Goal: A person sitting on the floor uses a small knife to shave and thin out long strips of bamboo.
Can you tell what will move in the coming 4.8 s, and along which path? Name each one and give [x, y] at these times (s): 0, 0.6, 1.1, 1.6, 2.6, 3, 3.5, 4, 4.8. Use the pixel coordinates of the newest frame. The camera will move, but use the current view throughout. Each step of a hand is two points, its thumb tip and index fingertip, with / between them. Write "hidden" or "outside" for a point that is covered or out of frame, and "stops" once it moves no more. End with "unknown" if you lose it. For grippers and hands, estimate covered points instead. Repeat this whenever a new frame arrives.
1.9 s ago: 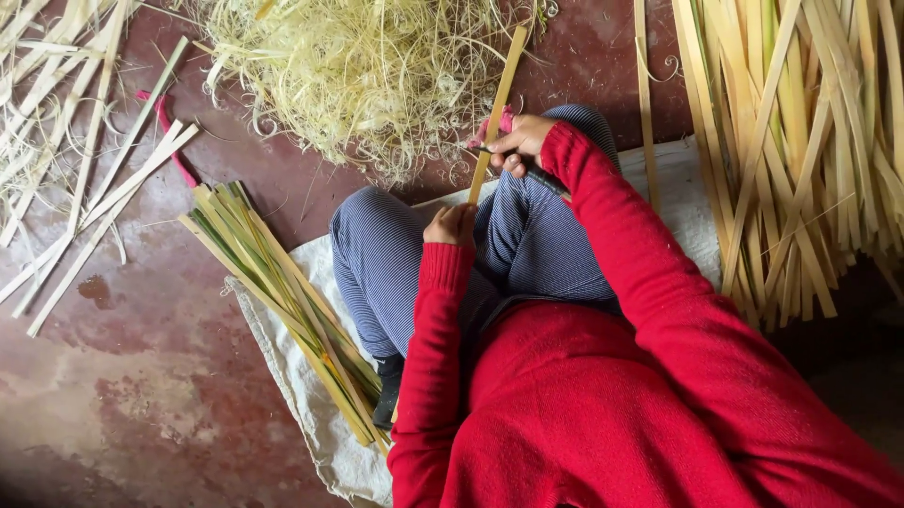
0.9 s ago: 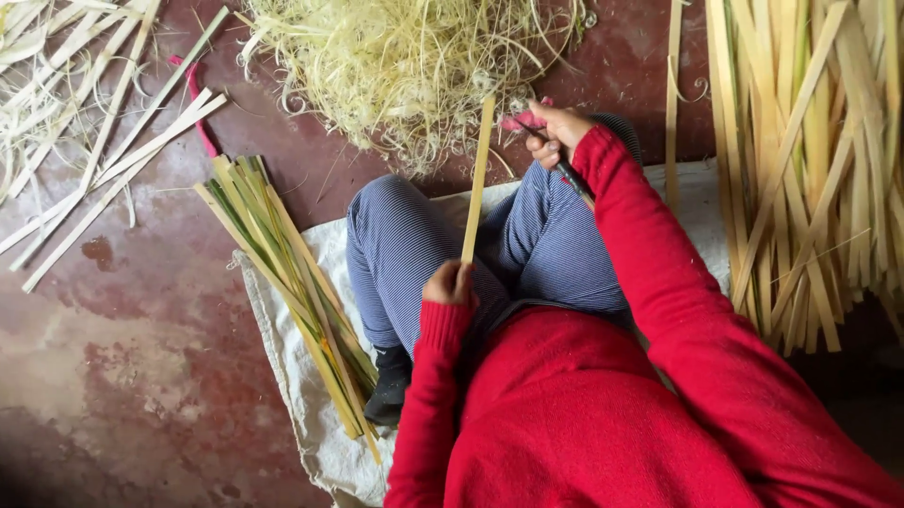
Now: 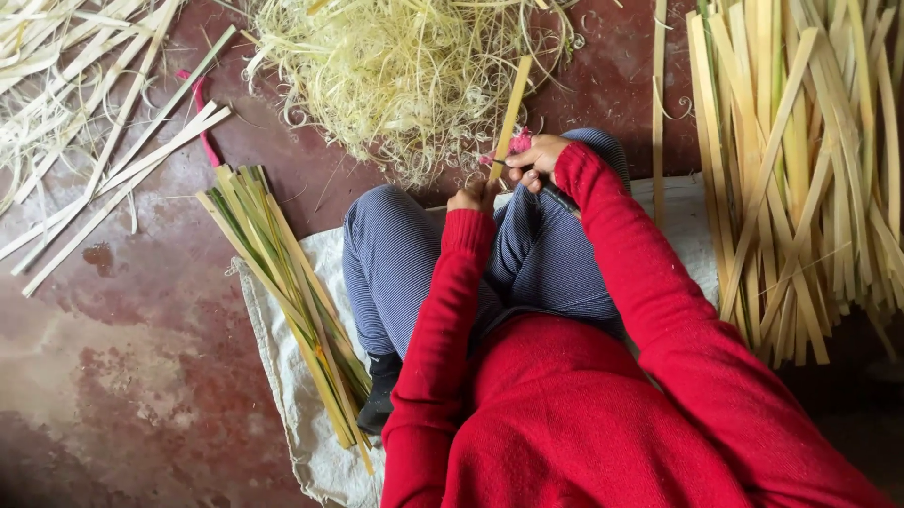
small dark-handled knife: [551, 188] [550, 193] [550, 195] [561, 179] [559, 179] [561, 184] [567, 174] [563, 181] [557, 183]
long thin bamboo strip: [499, 161] [489, 208] [482, 237] [471, 254] [498, 196] [482, 243] [480, 209] [507, 161] [488, 222]
left hand: [496, 185]/[498, 192] [485, 231]/[486, 236] [477, 260]/[479, 266] [466, 280]/[469, 286] [489, 219]/[487, 224] [475, 267]/[475, 271] [483, 231]/[479, 233] [508, 167]/[505, 175] [487, 241]/[493, 260]
right hand: [506, 160]/[511, 157] [508, 166]/[509, 163] [510, 166]/[505, 163] [523, 130]/[533, 137] [520, 148]/[520, 144] [521, 149]/[527, 146] [530, 129]/[539, 136] [523, 149]/[533, 152] [519, 152]/[514, 153]

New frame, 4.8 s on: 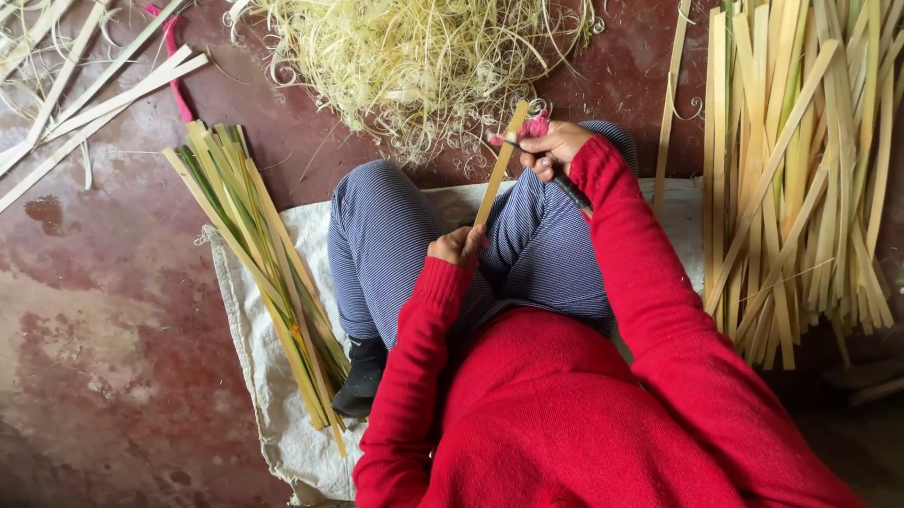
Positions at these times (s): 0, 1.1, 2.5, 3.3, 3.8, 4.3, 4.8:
small dark-handled knife: [558, 175] hidden [580, 183] [563, 196] [533, 229] [542, 232] [549, 197]
long thin bamboo strip: [484, 209] [118, 288] [565, 116] [481, 171] [496, 176] [506, 178] [519, 170]
left hand: [481, 228]/[485, 248] outside [313, 225]/[319, 207] [475, 207]/[476, 199] [484, 207]/[481, 186] [490, 207]/[488, 186] [498, 207]/[497, 188]
right hand: [523, 139]/[518, 139] [526, 177]/[523, 170] [568, 102]/[577, 101] [545, 133]/[538, 146] [496, 207]/[484, 210] [504, 207]/[500, 207] [535, 173]/[515, 157]

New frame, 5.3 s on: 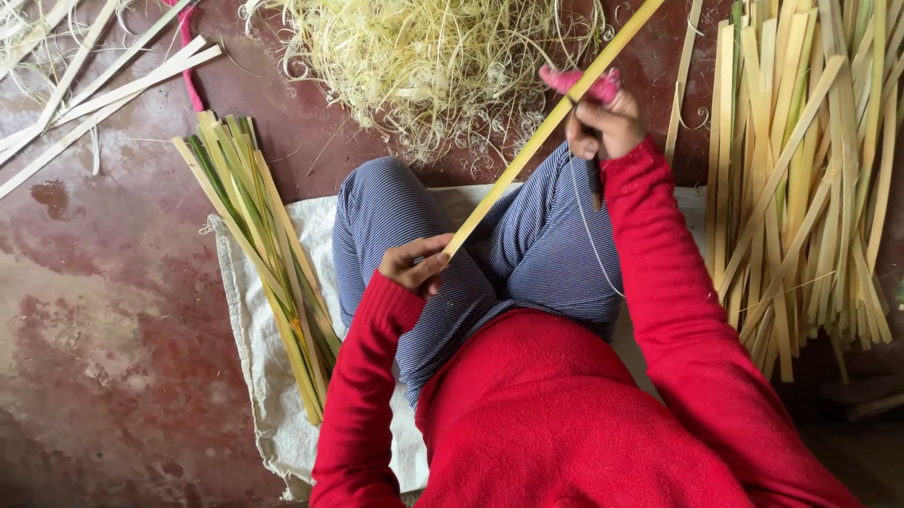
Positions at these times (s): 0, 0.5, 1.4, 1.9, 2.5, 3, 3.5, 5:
small dark-handled knife: [592, 158] [652, 107] [591, 181] [538, 194] [522, 215] [521, 224] [562, 181] [530, 212]
long thin bamboo strip: [506, 178] [403, 233] [180, 221] [491, 155] [472, 183] [467, 185] [478, 199] [476, 168]
left hand: [445, 256]/[454, 239] [358, 292]/[365, 274] [249, 205]/[232, 206] [530, 239]/[525, 232] [471, 194]/[464, 198] [467, 190]/[467, 196] [469, 209]/[469, 217] [484, 186]/[480, 195]
right hand: [576, 106]/[560, 80] [690, 18]/outside [581, 100]/[548, 97] [518, 132]/[523, 153] [485, 173]/[483, 174] [481, 187]/[475, 187] [523, 137]/[509, 130] [483, 177]/[493, 185]

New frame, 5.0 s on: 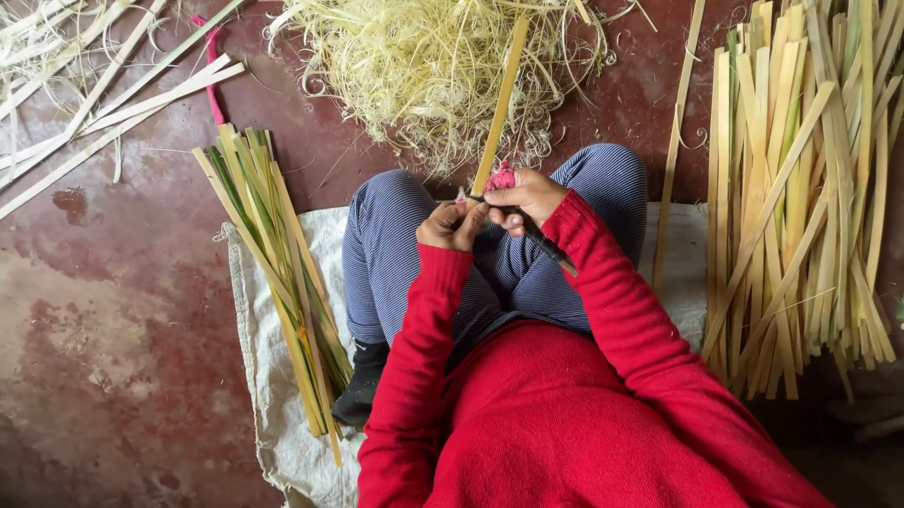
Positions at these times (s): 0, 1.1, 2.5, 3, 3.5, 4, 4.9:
small dark-handled knife: [531, 230] [552, 209] [548, 226] [530, 229] [627, 138] [547, 223] [545, 208]
long thin bamboo strip: [479, 186] [489, 204] [483, 203] [483, 192] [490, 230] [477, 187] [481, 203]
left hand: [487, 204]/[482, 212] [484, 217]/[486, 215] [481, 213]/[481, 213] [480, 205]/[478, 213] [478, 256]/[478, 259] [469, 201]/[469, 196] [474, 214]/[477, 220]
right hand: [486, 195]/[496, 203] [521, 157]/[525, 159] [505, 174]/[505, 178] [488, 199]/[491, 193] [626, 78]/[627, 62] [511, 165]/[514, 173] [500, 172]/[504, 166]

